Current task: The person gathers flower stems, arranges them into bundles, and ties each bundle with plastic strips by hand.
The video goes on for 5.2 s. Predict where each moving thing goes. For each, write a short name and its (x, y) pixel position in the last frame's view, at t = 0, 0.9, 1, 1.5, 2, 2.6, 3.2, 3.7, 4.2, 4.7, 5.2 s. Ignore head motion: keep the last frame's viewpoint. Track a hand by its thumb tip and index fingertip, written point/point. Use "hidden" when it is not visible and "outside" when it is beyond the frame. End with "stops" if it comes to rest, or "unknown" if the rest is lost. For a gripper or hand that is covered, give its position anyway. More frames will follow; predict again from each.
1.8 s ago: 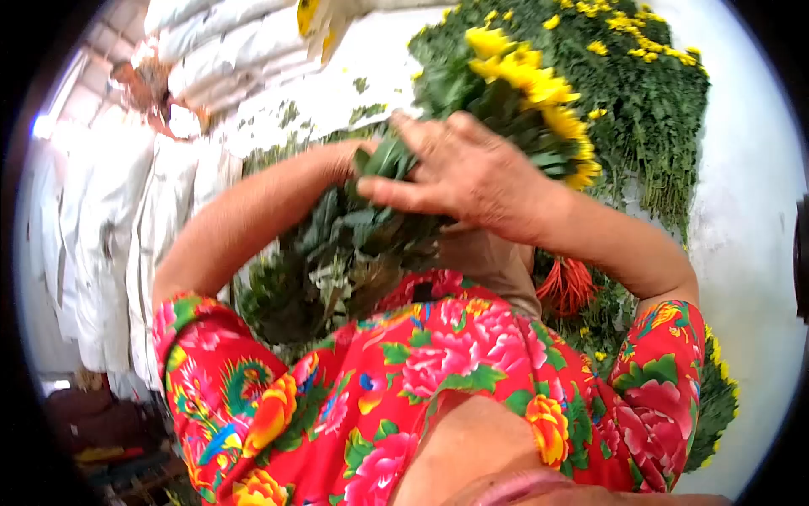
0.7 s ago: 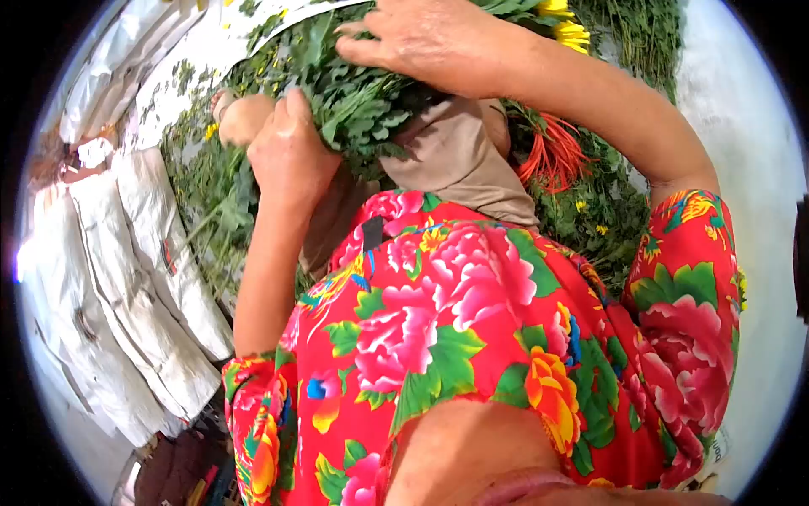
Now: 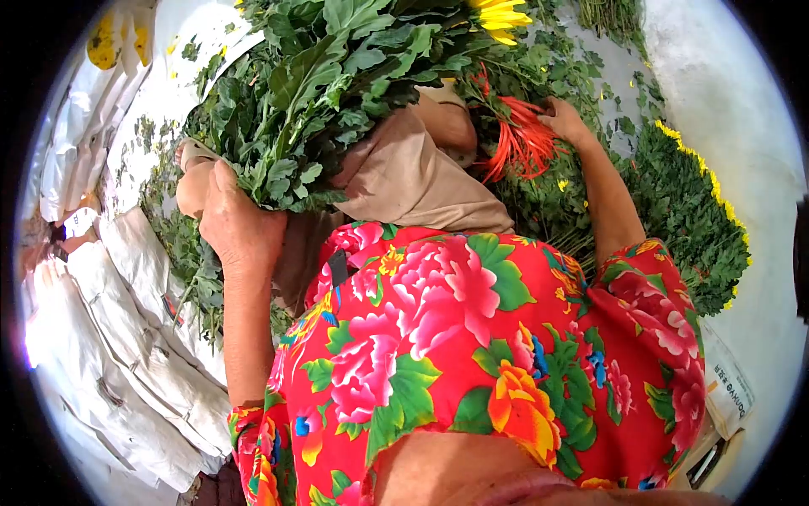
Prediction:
bunch of yellow chrysanthemums: (316, 108) (247, 175) (236, 159) (277, 123) (279, 116) (262, 208) (271, 227) (258, 194) (260, 180) (266, 172) (264, 175)
red plastic strip: hidden hidden hidden (170, 212) (194, 180) (226, 196) (268, 216) (268, 208) (233, 188) (270, 210) (253, 186)
left hand: (271, 186)/(235, 165) (257, 271)/(258, 213) (249, 253)/(239, 214) (265, 177)/(227, 144) (222, 206)/(213, 208) (248, 246)/(244, 236) (219, 203)/(236, 207) (260, 188)/(261, 177) (234, 190)/(241, 182) (254, 198)/(240, 209) (239, 197)/(222, 206)
right hand: (541, 115)/(543, 100) (342, 135)/(346, 126) (354, 148)/(358, 139) (238, 212)/(235, 206) (254, 177)/(252, 176) (259, 188)/(259, 185) (247, 185)/(242, 179) (216, 179)/(214, 172) (238, 163)/(226, 159) (275, 171)/(260, 165) (271, 168)/(269, 169)

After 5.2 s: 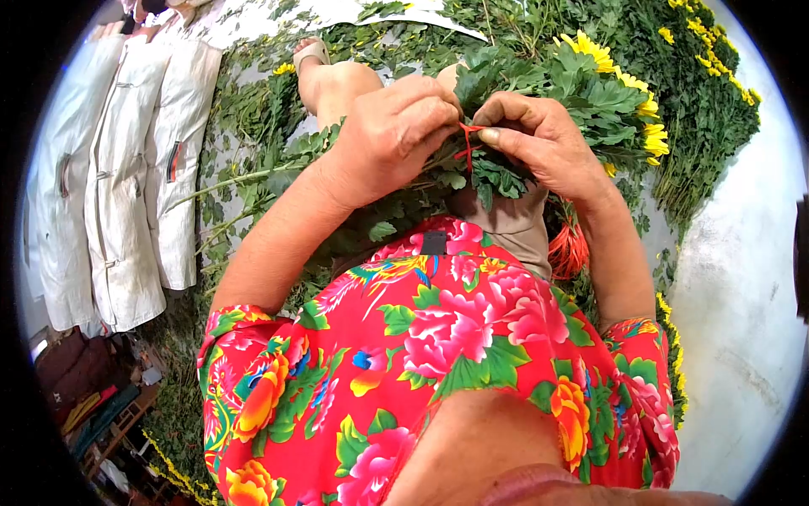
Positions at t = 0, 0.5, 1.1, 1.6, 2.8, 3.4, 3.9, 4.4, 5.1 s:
bunch of yellow chrysanthemums: (487, 137) (475, 149) (470, 161) (487, 160) (485, 155) (489, 162) (523, 148) (733, 225) (651, 464)
red plastic strip: (468, 134) (462, 160) (460, 168) (452, 145) (458, 164) (461, 159) (465, 176) (723, 197) (632, 452)
left hand: (447, 129)/(447, 122) (427, 119)/(419, 111) (435, 88)/(436, 119) (468, 153)/(475, 135) (456, 137)/(461, 125) (433, 158)/(436, 150) (421, 218)/(421, 133) (636, 258)/(701, 171) (441, 21)/(439, 8)
right hand: (487, 137)/(480, 135) (496, 201)/(491, 187) (500, 167)/(495, 175) (483, 127)/(477, 123) (476, 133)/(463, 118) (474, 130)/(475, 119) (501, 220)/(495, 206) (698, 242)/(713, 180) (637, 457)/(636, 475)

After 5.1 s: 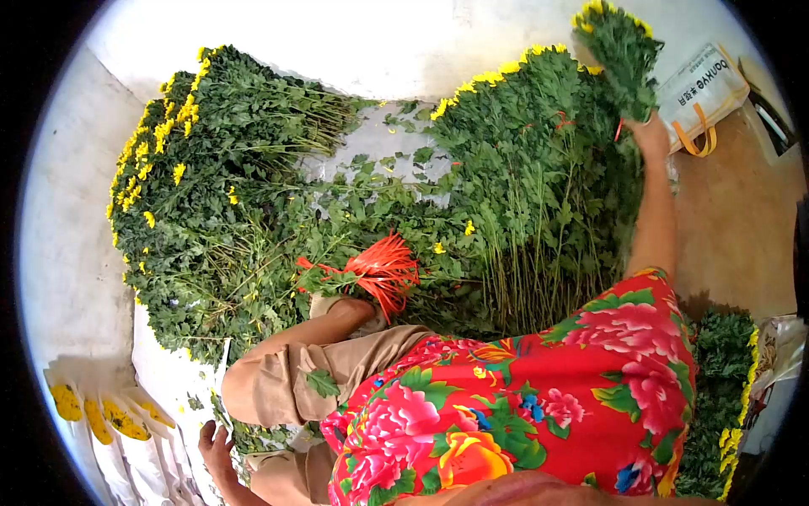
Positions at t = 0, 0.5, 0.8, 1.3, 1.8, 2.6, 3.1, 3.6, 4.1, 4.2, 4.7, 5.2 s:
bunch of yellow chrysanthemums: (632, 95) (570, 126) hidden hidden hidden hidden hidden hidden hidden hidden hidden hidden
red plastic strip: (621, 129) (562, 124) hidden hidden hidden hidden hidden hidden hidden hidden hidden hidden
bunch of yellow chrysanthemums: hidden hidden hidden (226, 171) (211, 176) (252, 322) (250, 322) (232, 326) (233, 308) (234, 307) (229, 307) (248, 322)
left hand: (220, 429)/(211, 421) (216, 422)/(206, 414) (225, 374)/(222, 361) (256, 345)/(264, 344) (265, 312)/(270, 310) (229, 325)/(236, 320) (230, 317)/(232, 309) (213, 323)/(217, 310) (221, 308)/(221, 301) (223, 309)/(223, 302) (210, 315)/(215, 301) (221, 315)/(228, 305)
right hand: (625, 121)/(647, 112) (579, 142)/(593, 131) (400, 144)/(399, 117) (299, 192)/(301, 178) (218, 188)/(206, 159) (254, 320)/(234, 307) (241, 272)/(235, 265) (254, 285)/(248, 268) (211, 295)/(202, 282) (217, 304)/(204, 288) (229, 305)/(209, 287) (215, 280)/(210, 255)

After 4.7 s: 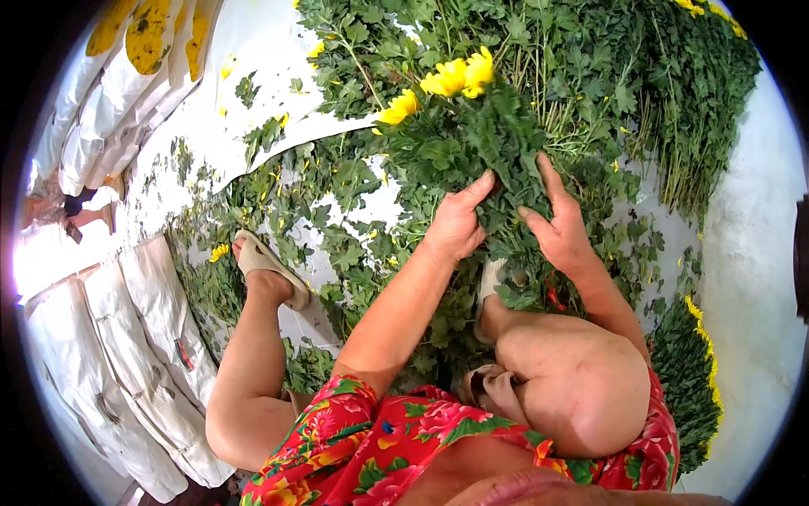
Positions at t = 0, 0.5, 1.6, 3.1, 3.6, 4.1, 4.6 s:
bunch of yellow chrysanthemums: (487, 164) (465, 188) (439, 214) (459, 217) (470, 207) (470, 215) (442, 225)
armful of loose chrysanthemum stems: hidden (608, 34) (676, 80) (532, 180) stops
left hand: (487, 170)/(506, 160) (470, 157)/(487, 159) (441, 188)/(455, 186) (469, 211)/(488, 200) (469, 210)/(485, 206) (466, 229)/(485, 220) (453, 225)/(464, 216)
right hand: (522, 213)/(537, 154) (539, 148)/(562, 112) (655, 171)/(696, 140) (595, 197)/(607, 177) (513, 230)/(514, 204) (514, 234)/(517, 202) (490, 243)/(484, 217)

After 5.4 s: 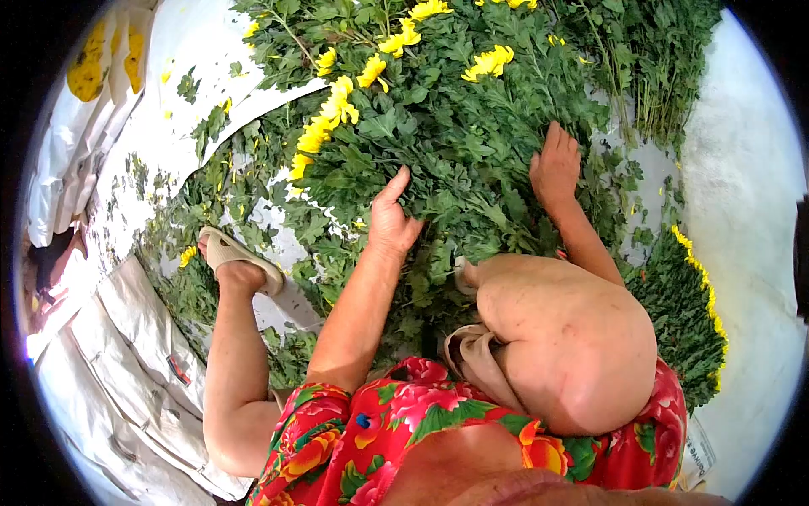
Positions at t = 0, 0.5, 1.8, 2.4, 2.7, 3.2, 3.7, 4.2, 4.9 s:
bunch of yellow chrysanthemums: (404, 183) (397, 170) (396, 199) (403, 172) (408, 157) (413, 166) (414, 179) (415, 176) (418, 169)
left hand: (402, 167)/(415, 156) (397, 163)/(419, 152) (384, 180)/(397, 172) (396, 164)/(409, 155) (401, 162)/(419, 146) (404, 151)/(411, 144) (399, 160)/(403, 148) (402, 155)/(408, 146) (407, 152)/(411, 143)
right hand: (539, 153)/(554, 123) (558, 162)/(570, 129) (513, 108)/(519, 83) (511, 130)/(511, 91) (480, 181)/(449, 131) (468, 194)/(442, 156) (575, 102)/(594, 104) (547, 83)/(559, 64) (581, 79)/(596, 66)

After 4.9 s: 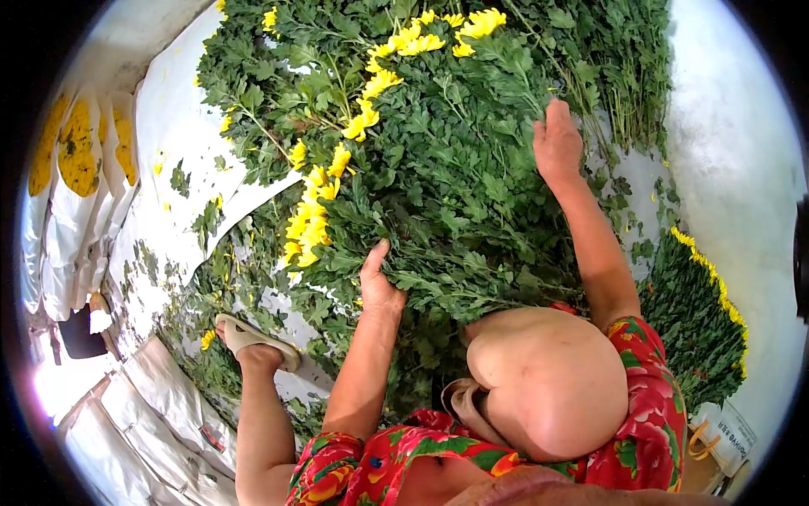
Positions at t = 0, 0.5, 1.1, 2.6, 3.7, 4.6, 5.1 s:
bunch of yellow chrysanthemums: (398, 253) (396, 258) (403, 254) (399, 237) outside outside outside
left hand: (384, 241)/(389, 228) (383, 242)/(388, 229) (391, 237)/(396, 223) (400, 243)/(406, 224) outside outside outside/(396, 496)
right hand: (541, 120)/(553, 102) (500, 131)/(511, 111) (498, 142)/(520, 103) (514, 224)/(544, 167) unknown

